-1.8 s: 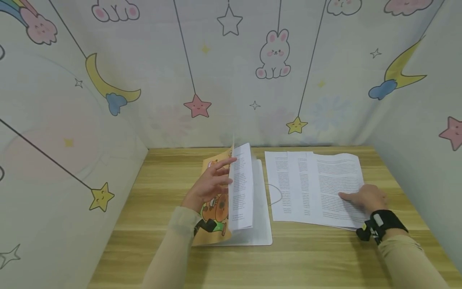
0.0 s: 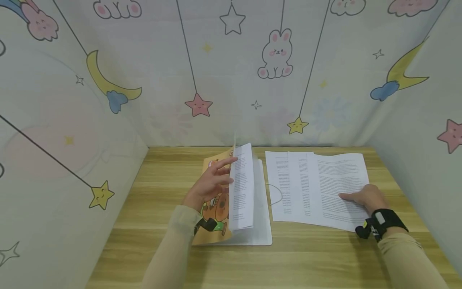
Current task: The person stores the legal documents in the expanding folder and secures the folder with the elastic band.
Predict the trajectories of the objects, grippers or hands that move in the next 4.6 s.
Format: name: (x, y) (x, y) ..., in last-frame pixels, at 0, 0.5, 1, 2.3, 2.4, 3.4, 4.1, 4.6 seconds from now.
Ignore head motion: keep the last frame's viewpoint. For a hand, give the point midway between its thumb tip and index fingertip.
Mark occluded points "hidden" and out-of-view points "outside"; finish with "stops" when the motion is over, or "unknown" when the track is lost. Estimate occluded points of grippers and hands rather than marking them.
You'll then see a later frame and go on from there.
white printed document: (339, 190) (342, 193) (342, 193) (312, 174) (309, 173) (291, 177) (280, 184) (272, 184)
right hand: (347, 196) (355, 195) (360, 195) (331, 177) (328, 176) (309, 178) (299, 183) (289, 182)

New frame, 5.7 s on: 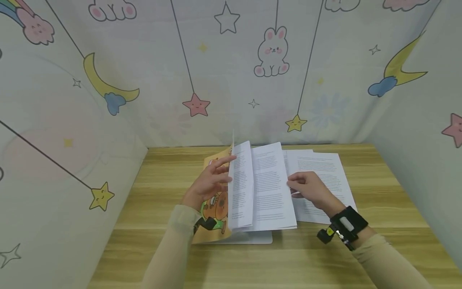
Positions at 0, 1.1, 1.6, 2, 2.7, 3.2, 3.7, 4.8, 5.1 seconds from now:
right hand: (282, 181) (266, 181) (261, 182) (259, 181) (253, 182) (252, 183) (250, 184) (255, 184) (254, 187)

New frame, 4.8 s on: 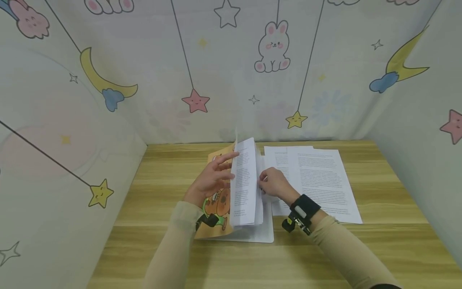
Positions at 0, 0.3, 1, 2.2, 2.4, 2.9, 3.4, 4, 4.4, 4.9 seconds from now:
right hand: (255, 181) (254, 183) (254, 183) (291, 178) (301, 178) (329, 180) (337, 189) stops

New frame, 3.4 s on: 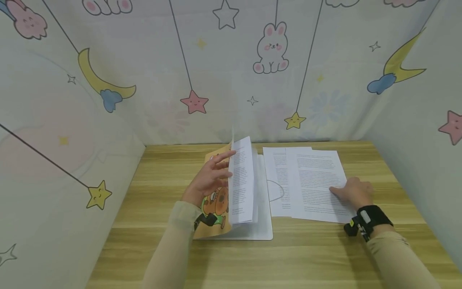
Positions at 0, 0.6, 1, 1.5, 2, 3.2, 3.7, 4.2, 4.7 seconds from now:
right hand: (336, 189) (336, 189) (335, 188) (335, 188) (335, 188) (334, 188) (334, 187) (344, 183) (347, 183)

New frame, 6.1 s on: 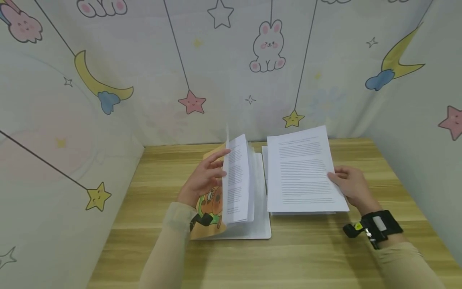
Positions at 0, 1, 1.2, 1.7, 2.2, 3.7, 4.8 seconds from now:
white printed document: (302, 172) (291, 176) (291, 177) (291, 177) (292, 174) (294, 172) (288, 172)
right hand: (323, 171) (311, 175) (311, 175) (311, 175) (313, 173) (314, 172) (309, 173)

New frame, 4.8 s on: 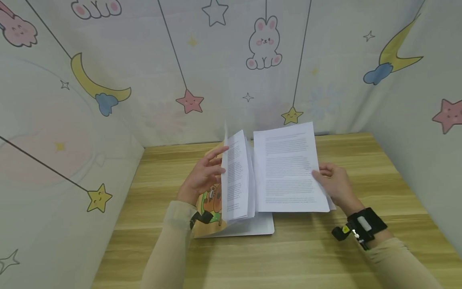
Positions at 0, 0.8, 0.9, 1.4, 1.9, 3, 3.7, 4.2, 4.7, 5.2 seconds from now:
white printed document: (287, 169) (277, 176) (276, 176) (277, 176) (275, 177) (267, 178) (264, 180) stops
right hand: (308, 169) (297, 174) (296, 174) (297, 174) (294, 175) (284, 171) (278, 176) (272, 176) (267, 177) (263, 178)

